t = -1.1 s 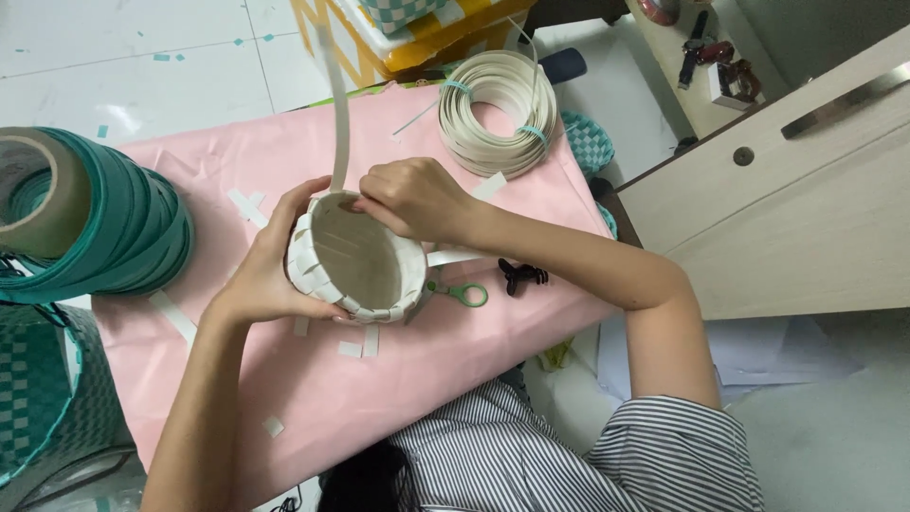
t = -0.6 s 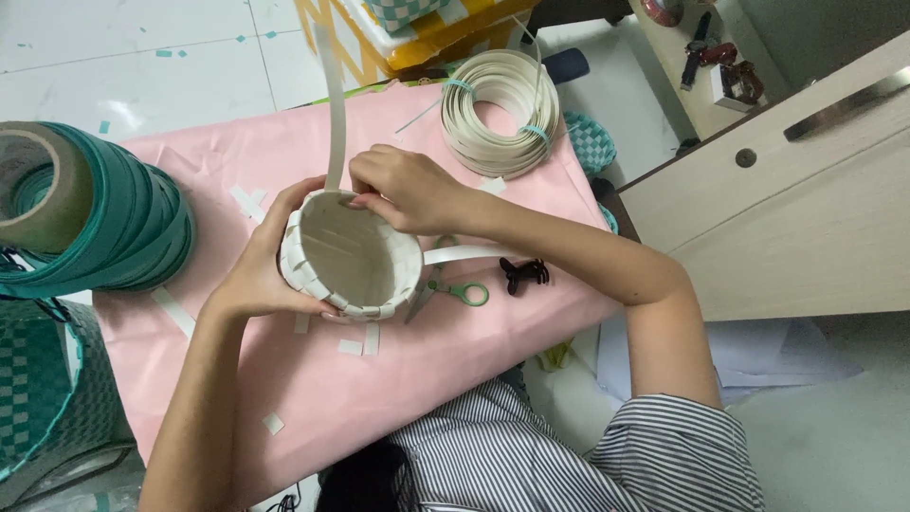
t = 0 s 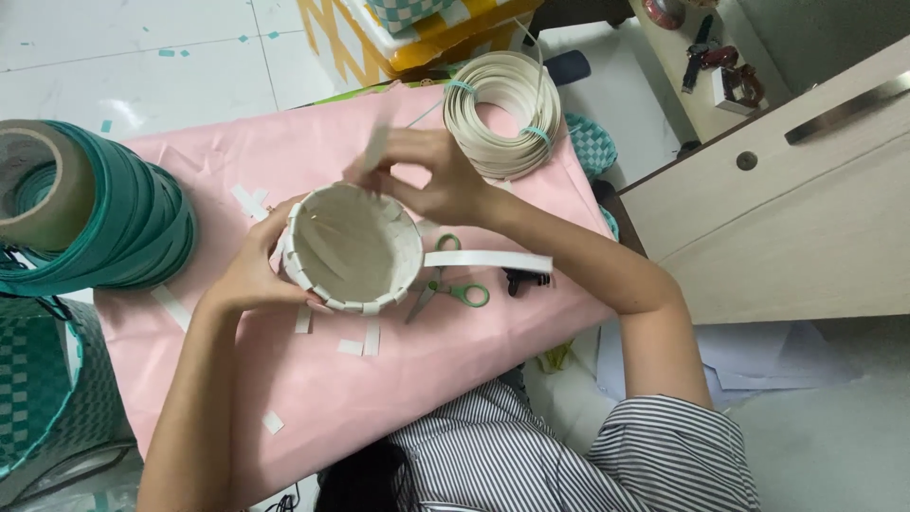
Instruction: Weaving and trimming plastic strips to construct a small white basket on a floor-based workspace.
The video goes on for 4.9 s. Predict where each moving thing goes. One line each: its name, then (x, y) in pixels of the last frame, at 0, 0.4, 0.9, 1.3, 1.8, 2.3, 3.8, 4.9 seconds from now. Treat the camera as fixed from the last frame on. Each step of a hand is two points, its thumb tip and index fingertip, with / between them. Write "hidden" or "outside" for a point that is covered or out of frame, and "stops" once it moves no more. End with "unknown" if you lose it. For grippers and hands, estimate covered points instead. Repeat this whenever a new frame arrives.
small white woven basket: (351, 249) (358, 258) (368, 292) (367, 261) (367, 256) (371, 278) (375, 282) (376, 292)
left hand: (325, 316)/(321, 202) (336, 322)/(327, 194) (326, 334)/(344, 235) (328, 330)/(339, 201) (342, 321)/(338, 202) (335, 339)/(351, 227) (340, 342)/(360, 233) (340, 355)/(364, 244)
right hand: (356, 178)/(352, 177) (381, 212)/(356, 221) (359, 241)/(366, 227) (371, 201)/(372, 195) (362, 201)/(370, 183) (381, 232)/(385, 217) (401, 247)/(400, 233) (417, 241)/(412, 246)

